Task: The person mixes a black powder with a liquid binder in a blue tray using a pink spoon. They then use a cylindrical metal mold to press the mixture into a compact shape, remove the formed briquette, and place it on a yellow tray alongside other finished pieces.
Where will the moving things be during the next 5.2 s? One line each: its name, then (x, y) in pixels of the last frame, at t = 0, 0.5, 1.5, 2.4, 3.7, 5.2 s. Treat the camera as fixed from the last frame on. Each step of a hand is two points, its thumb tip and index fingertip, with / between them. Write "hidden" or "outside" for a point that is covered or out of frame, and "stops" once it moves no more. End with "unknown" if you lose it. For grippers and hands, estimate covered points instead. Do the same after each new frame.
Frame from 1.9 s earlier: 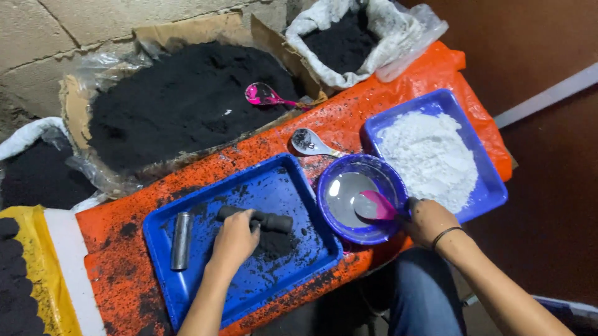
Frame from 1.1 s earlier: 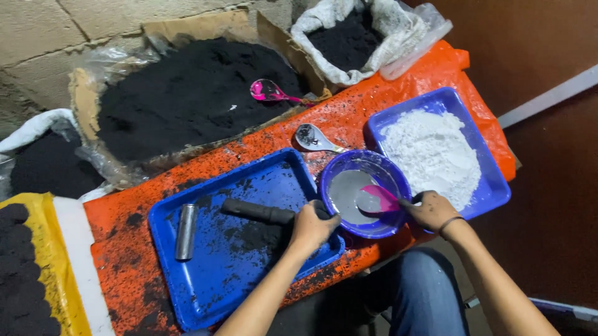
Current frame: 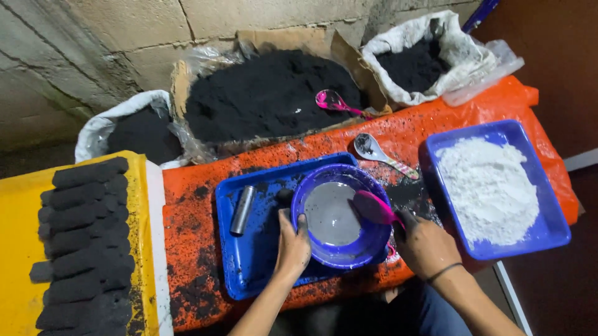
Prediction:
round purple bowl: (341, 217) (332, 211) (323, 212) (321, 214) (321, 214) (326, 213)
pink plastic spoon: (376, 209) (358, 189) (336, 189) (314, 203) (333, 187) (341, 220)
left hand: (302, 215)/(289, 209) (296, 209)/(295, 207) (286, 208)/(285, 207) stops
right hand: (395, 242)/(399, 216) (372, 216)/(377, 214) (358, 207)/(355, 203) (344, 229)/(336, 215) (367, 211)/(358, 200) (360, 236)/(371, 243)

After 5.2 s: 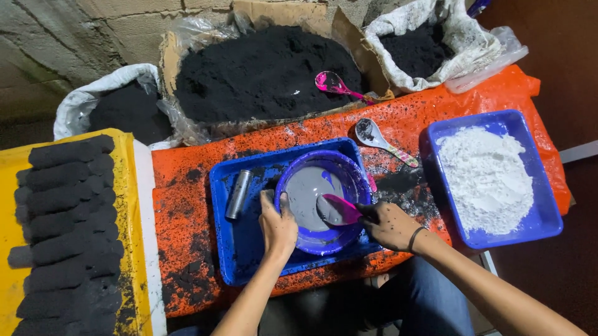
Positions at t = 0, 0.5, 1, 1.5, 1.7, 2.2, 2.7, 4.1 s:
round purple bowl: (323, 203) (321, 197) (305, 182) (317, 189) (317, 190) (314, 190) (313, 190) (321, 182)
pink plastic spoon: (340, 210) (320, 206) (323, 206) (318, 172) (322, 162) (339, 190) (335, 207) (341, 163)
left hand: (279, 194)/(276, 194) (279, 190)/(280, 193) (261, 181)/(257, 179) (277, 184)/(274, 182) (276, 187)/(273, 181) (270, 188)/(264, 187) (269, 189)/(268, 190) (279, 185)/(270, 179)
right hand: (360, 226)/(371, 234) (343, 223)/(332, 214) (369, 227)/(350, 215) (358, 195)/(351, 188) (360, 187)/(356, 182) (367, 215)/(373, 218) (354, 225)/(353, 229) (354, 196)/(364, 195)

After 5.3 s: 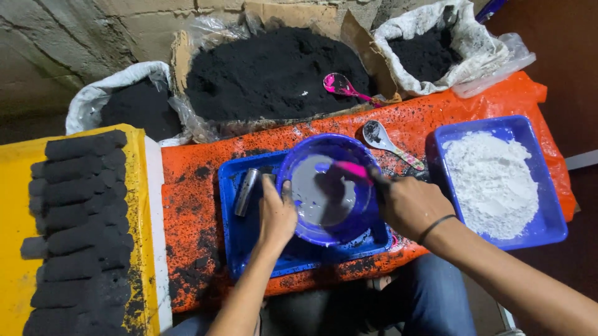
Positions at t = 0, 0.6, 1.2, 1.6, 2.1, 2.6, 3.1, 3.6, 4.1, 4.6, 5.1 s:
round purple bowl: (329, 189) (331, 202) (332, 195) (327, 193) (320, 192) (319, 189) (326, 178) (326, 183) (323, 194) (318, 188) (324, 188)
pink plastic spoon: (350, 171) (320, 182) (330, 218) (339, 177) (347, 200) (338, 210) (321, 188) (333, 165) (317, 200) (350, 192) (343, 185)
left hand: (289, 183)/(284, 178) (291, 188)/(290, 185) (286, 183)/(280, 180) (290, 185)/(284, 178) (281, 183)/(274, 180) (276, 183)/(270, 180) (283, 176)/(277, 174) (281, 179)/(279, 177) (276, 183)/(270, 176) (273, 179)/(271, 177) (282, 179)/(279, 177)
right hand: (382, 204)/(392, 207) (349, 205)/(358, 205) (378, 222)/(375, 224) (382, 202)/(381, 201) (370, 221)/(375, 217) (350, 223)/(343, 217) (357, 221)/(340, 191) (365, 197)/(370, 193) (355, 226)/(358, 221) (394, 217)/(399, 211) (371, 211)/(375, 204)

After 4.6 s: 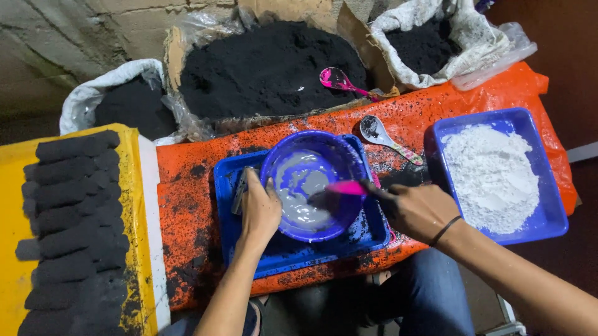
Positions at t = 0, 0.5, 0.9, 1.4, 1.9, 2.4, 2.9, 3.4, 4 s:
round purple bowl: (313, 186) (319, 185) (320, 187) (324, 188) (325, 188) (330, 190) (333, 199) (325, 200) (317, 187)
pink plastic spoon: (345, 189) (338, 182) (336, 203) (323, 200) (316, 167) (356, 160) (361, 174) (328, 169) (321, 183)
left hand: (267, 178)/(265, 175) (276, 177)/(273, 175) (280, 179)/(274, 174) (281, 181)/(271, 171) (284, 183)/(274, 170) (283, 177)/(278, 170) (294, 181)/(292, 175) (288, 181)/(289, 175) (280, 173)/(277, 169)
right hand: (390, 214)/(395, 208) (366, 209)/(370, 201) (349, 220)/(351, 218) (336, 213)/(335, 207) (342, 196)/(336, 172) (383, 192)/(380, 168) (387, 208)/(389, 195) (357, 195)/(367, 193) (367, 202)/(359, 188)

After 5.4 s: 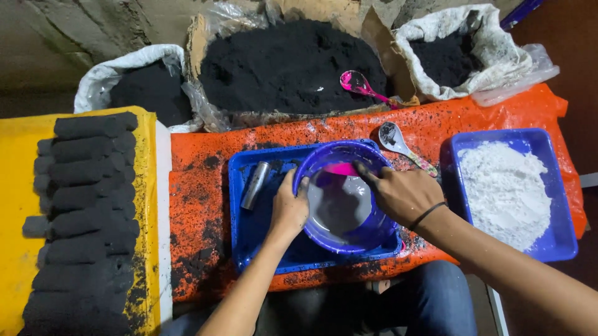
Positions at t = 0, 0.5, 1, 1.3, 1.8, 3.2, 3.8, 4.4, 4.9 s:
pink plastic spoon: (340, 170) (361, 179) (374, 204) (368, 212) (351, 216) (351, 172) (371, 162) (343, 170) (326, 197)
left hand: (304, 175)/(304, 168) (305, 179)/(297, 168) (307, 181)/(300, 171) (303, 180)/(297, 170) (298, 180)/(291, 172) (302, 171)/(298, 163) (306, 175)/(300, 164) (303, 176)/(301, 170) (301, 179)/(297, 170)
right hand: (382, 192)/(389, 197) (394, 203)/(411, 210) (401, 220)/(409, 222) (394, 227)/(393, 230) (369, 228)/(366, 228) (385, 204)/(386, 201) (390, 198)/(404, 200) (367, 184)/(366, 180) (362, 216)/(369, 214)

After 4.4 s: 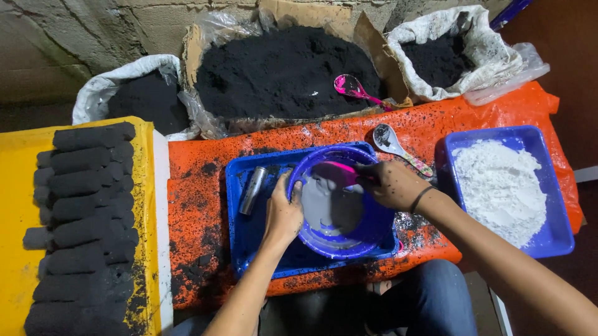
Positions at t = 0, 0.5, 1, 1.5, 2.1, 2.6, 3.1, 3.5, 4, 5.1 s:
round purple bowl: (340, 202) (335, 201) (337, 197) (339, 196) (333, 199) (336, 198) (345, 204) (347, 197) (339, 190) (340, 192)
pink plastic spoon: (337, 173) (322, 200) (340, 222) (351, 174) (356, 209) (335, 217) (333, 196) (346, 177) (354, 164) (331, 219)
right hand: (361, 186)/(360, 182) (358, 218)/(365, 215) (385, 235)/(390, 235) (389, 200)/(393, 204) (380, 225)/(385, 221) (346, 229)/(341, 228) (343, 210)/(343, 203) (380, 206)/(380, 203) (379, 199)/(383, 190) (366, 236)/(380, 242)

